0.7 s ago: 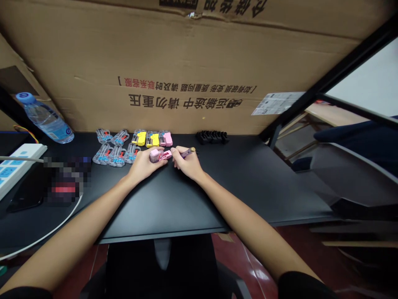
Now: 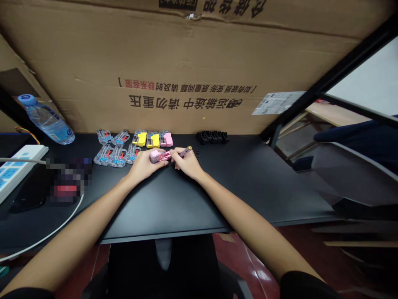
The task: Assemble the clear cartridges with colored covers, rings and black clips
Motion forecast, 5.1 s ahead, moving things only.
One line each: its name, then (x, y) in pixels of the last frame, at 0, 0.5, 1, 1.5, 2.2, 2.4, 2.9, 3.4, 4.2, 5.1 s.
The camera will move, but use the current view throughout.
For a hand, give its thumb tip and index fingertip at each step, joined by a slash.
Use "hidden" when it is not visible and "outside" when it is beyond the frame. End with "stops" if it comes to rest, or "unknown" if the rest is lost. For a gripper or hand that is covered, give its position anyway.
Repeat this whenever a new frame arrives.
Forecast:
purple precision screwdriver: (183, 153) (182, 153) (187, 152) (183, 155) (184, 151) (181, 154) (202, 144) (199, 153) (174, 160) (174, 158)
clear cartridge with pink cap: (157, 155) (156, 156) (153, 153) (143, 146) (145, 145) (147, 146) (155, 158) (159, 158) stops
pink cartridge cover: (165, 156) (165, 156) (166, 154) (159, 144) (159, 146) (160, 147) (167, 164) stops
small pink ring: hidden hidden hidden (165, 159) (165, 159) (165, 159) (179, 153) (179, 153) hidden hidden
left hand: (168, 161)/(166, 154) (169, 162)/(166, 154) (170, 156)/(166, 151) (161, 146)/(155, 142) (162, 148)/(148, 136) (164, 150)/(150, 137) (167, 156)/(156, 149) (162, 162)/(160, 151) (157, 161)/(163, 146) (159, 162)/(162, 151)
right hand: (169, 150)/(173, 161) (166, 150)/(172, 162) (175, 143)/(174, 158) (173, 153)/(172, 160) (177, 146)/(173, 154) (172, 151)/(168, 158) (196, 135)/(191, 147) (196, 141)/(185, 149) (169, 162)/(163, 162) (168, 159)/(166, 161)

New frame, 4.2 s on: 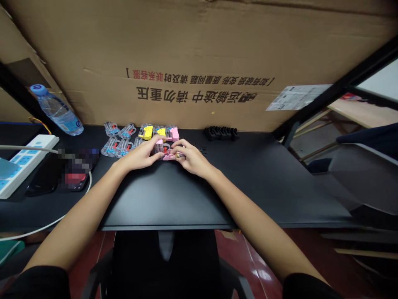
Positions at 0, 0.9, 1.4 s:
purple precision screwdriver: (180, 154) (180, 153) (188, 150)
pink cartridge cover: (171, 157) (173, 157) (179, 154)
left hand: (163, 155)/(169, 140) (165, 156)/(168, 145) (162, 149)/(160, 138)
right hand: (174, 156)/(169, 157) (174, 153)/(172, 155) (184, 149)/(178, 150)

